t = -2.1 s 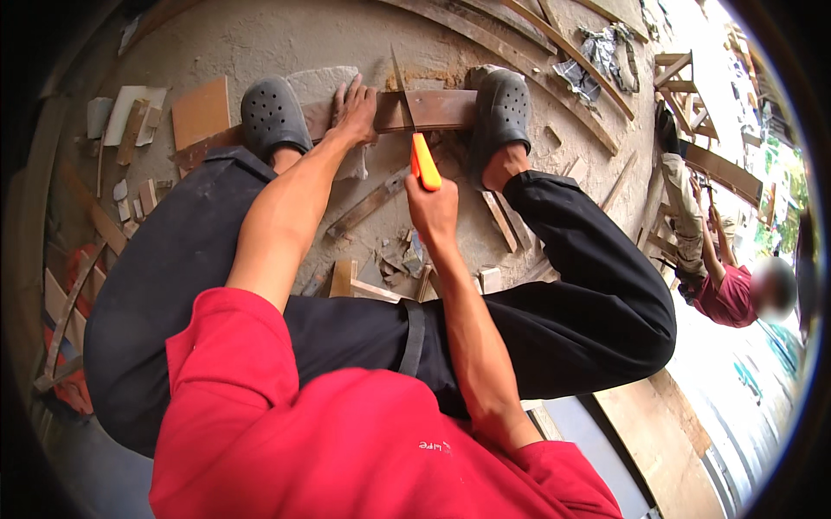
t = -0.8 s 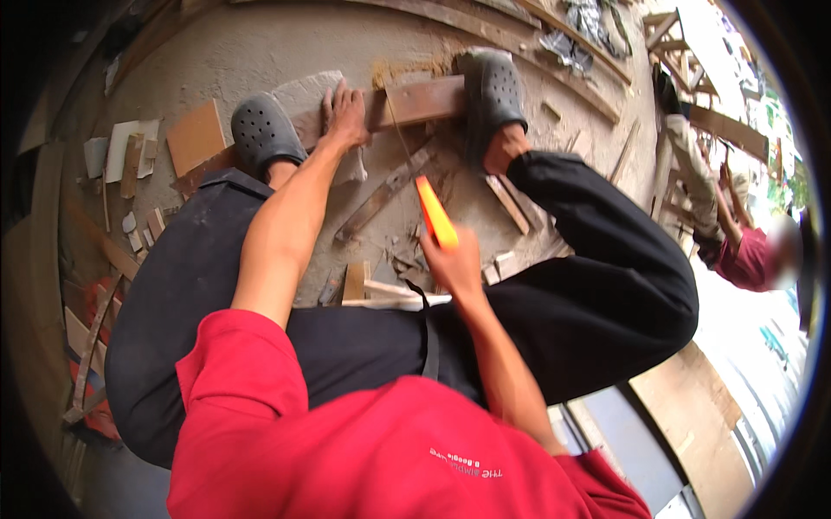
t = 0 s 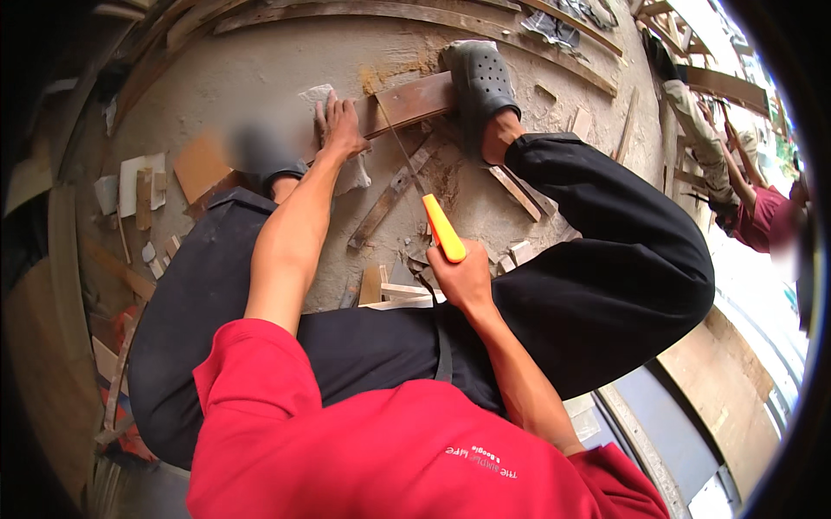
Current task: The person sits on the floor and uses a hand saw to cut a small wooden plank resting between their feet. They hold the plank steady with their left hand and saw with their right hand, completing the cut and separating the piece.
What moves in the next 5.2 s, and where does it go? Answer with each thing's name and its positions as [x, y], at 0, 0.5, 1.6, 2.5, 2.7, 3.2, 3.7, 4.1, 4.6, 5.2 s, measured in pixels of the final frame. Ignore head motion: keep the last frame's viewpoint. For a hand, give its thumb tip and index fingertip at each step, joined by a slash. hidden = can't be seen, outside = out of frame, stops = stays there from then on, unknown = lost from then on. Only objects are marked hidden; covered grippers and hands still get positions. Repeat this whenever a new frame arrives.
hand saw with yellow-orange handle: [427, 197] [401, 160] [380, 172] [402, 214] [389, 153] [381, 164] [383, 193] [374, 151] [373, 167] [383, 166]
left hand: [367, 136]/[350, 92] [358, 141]/[342, 98] [344, 154]/[330, 113] [348, 151]/[334, 110] [348, 146]/[334, 103] [342, 150]/[330, 109] stops
right hand: [420, 220]/[430, 226] [405, 213]/[414, 222] [390, 226]/[399, 235] [403, 249]/[413, 257] [402, 217]/[410, 224] [387, 225]/[398, 236] [389, 236]/[401, 247] [385, 207]/[395, 216] [382, 225]/[394, 235] [390, 221]/[401, 235]

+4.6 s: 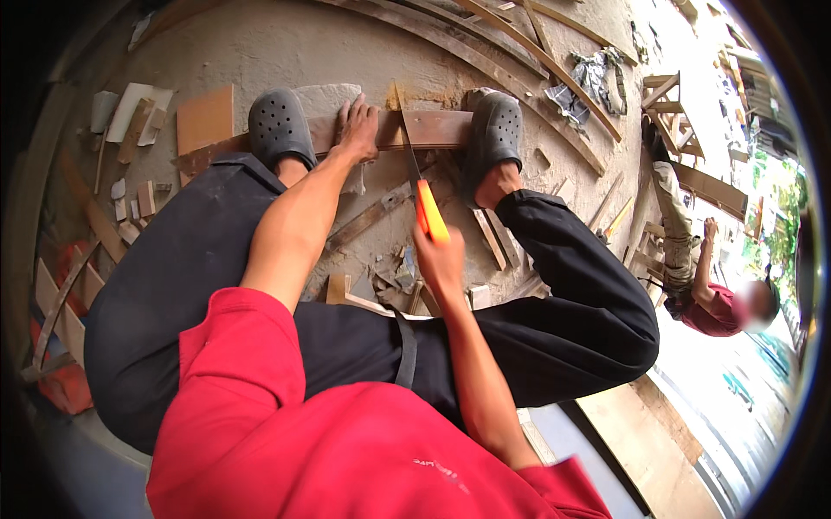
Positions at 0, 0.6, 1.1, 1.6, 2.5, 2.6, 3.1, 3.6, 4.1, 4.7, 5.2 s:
hand saw with yellow-orange handle: [422, 183] [430, 185] [452, 227] [467, 224] [444, 244] [429, 193] [423, 227] [417, 235] [409, 171] [418, 227] [418, 195]
left hand: [368, 154]/[370, 111] [369, 152]/[372, 112] [382, 162]/[382, 116] [400, 163]/[399, 118] [377, 160]/[378, 118] [378, 163]/[379, 119] [367, 159]/[369, 119] [364, 159]/[364, 118] [364, 155]/[367, 114] [364, 167]/[367, 128] [367, 169]/[369, 129]
right hand: [416, 236]/[421, 248] [422, 234]/[426, 250] [446, 254]/[447, 259] [459, 251]/[461, 260] [431, 272]/[433, 281] [422, 251]/[427, 264] [413, 253]/[417, 264] [410, 259]/[413, 271] [402, 228]/[405, 229] [409, 255]/[413, 266] [418, 251]/[420, 264]

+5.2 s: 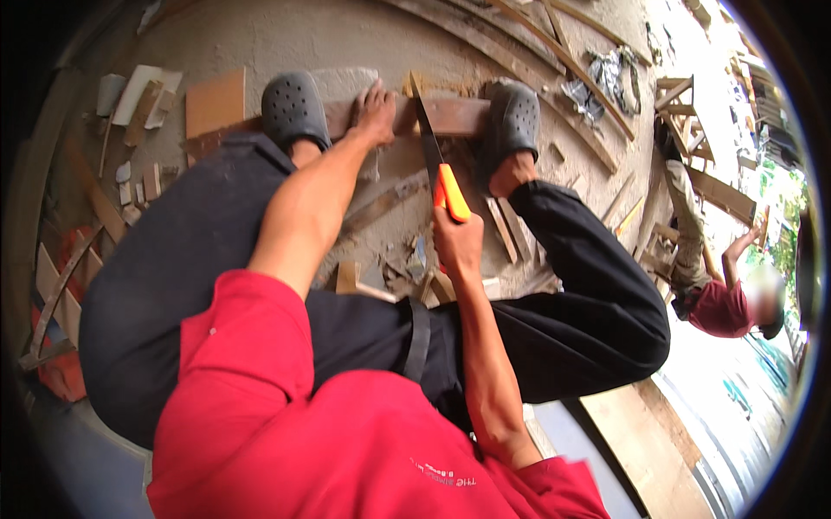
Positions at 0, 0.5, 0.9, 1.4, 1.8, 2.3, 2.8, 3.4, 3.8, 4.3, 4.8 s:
hand saw with yellow-orange handle: [443, 167] [446, 185] [445, 182] [438, 161] [459, 194] [458, 161] [477, 197] [477, 160] [482, 184] [467, 167] [499, 215]
left hand: [386, 142]/[390, 102] [385, 140]/[389, 100] [387, 133]/[389, 92] [388, 129]/[392, 91] [393, 123]/[397, 81] [398, 132]/[401, 88] [399, 132]/[401, 88] [404, 130]/[403, 82] [413, 128]/[413, 84] [407, 133]/[408, 92] [422, 140]/[423, 95]
right hand: [441, 225]/[442, 239] [438, 230]/[440, 243] [436, 221]/[441, 237] [432, 215]/[438, 230] [450, 224]/[455, 238] [447, 215]/[450, 229] [470, 243]/[472, 256] [473, 209]/[475, 221] [482, 227]/[483, 239] [461, 216]/[463, 228] [492, 254]/[491, 262]

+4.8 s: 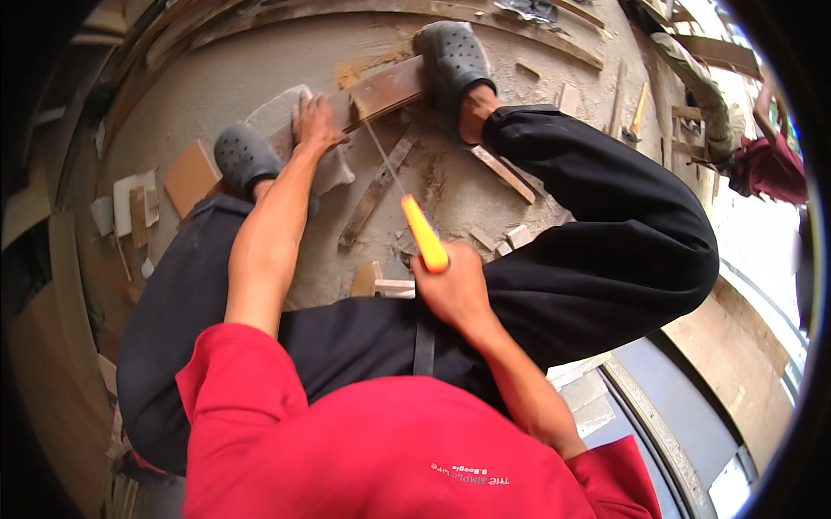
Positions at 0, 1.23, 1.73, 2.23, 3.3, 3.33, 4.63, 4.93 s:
hand saw with yellow-orange handle: [406, 197] [360, 164] [341, 181] [361, 191] [337, 175] [340, 182] [376, 227] [353, 176]
left hand: [345, 142]/[324, 100] [332, 149]/[312, 105] [317, 164]/[297, 121] [319, 152]/[298, 110] [312, 146]/[291, 103] [312, 146]/[291, 104] [326, 152]/[297, 115] [315, 145]/[292, 115]
right hand: [410, 246]/[420, 252] [371, 216]/[383, 224] [356, 243]/[369, 251] [377, 246]/[392, 253] [346, 218]/[360, 229] [349, 227]/[364, 238] [391, 286]/[405, 293] [366, 227]/[379, 238]

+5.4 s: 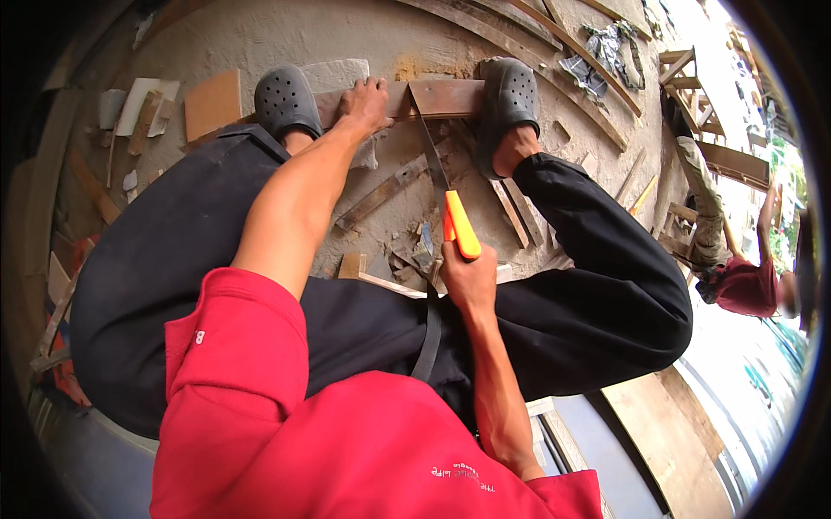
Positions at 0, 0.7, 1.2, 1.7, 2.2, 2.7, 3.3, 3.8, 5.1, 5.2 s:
hand saw with yellow-orange handle: [451, 193] [438, 142] [445, 187] [452, 210] [466, 209] [463, 201] [476, 173] [455, 173] [438, 101] [449, 112]
left hand: [391, 122]/[382, 81] [383, 126]/[382, 83] [376, 122]/[377, 77] [380, 125]/[381, 81] [389, 129]/[391, 84] [385, 127]/[385, 83] [383, 114]/[382, 76] [388, 130]/[384, 84] [393, 118]/[375, 67] [393, 115]/[376, 64]
right hand: [445, 235]/[450, 247] [432, 198]/[437, 208] [440, 229]/[445, 243] [442, 244]/[447, 255] [455, 248]/[457, 260] [456, 248]/[459, 259] [471, 223]/[472, 241] [451, 219]/[457, 231] [440, 146]/[448, 171] [447, 158]/[455, 180]

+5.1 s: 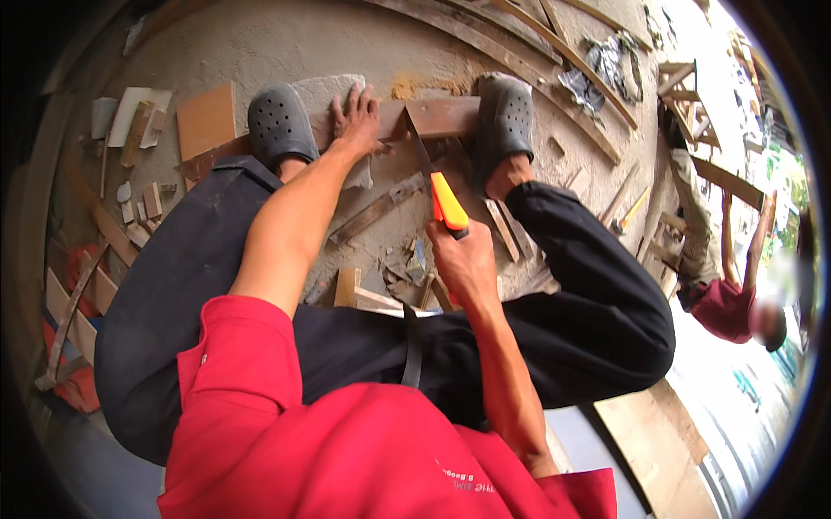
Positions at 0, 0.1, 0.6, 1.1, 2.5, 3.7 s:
hand saw with yellow-orange handle: [436, 176] [446, 190] [443, 172] [465, 220] [451, 212] [520, 254]
left hand: [388, 160]/[370, 104] [389, 156]/[370, 101] [393, 144]/[375, 90] [399, 163]/[381, 107] [392, 153]/[382, 101] [434, 157]/[437, 112]
right hand: [437, 228]/[444, 248] [443, 241]/[449, 258] [441, 232]/[448, 248] [462, 270]/[464, 280] [445, 266]/[449, 273] [516, 290]/[516, 286]

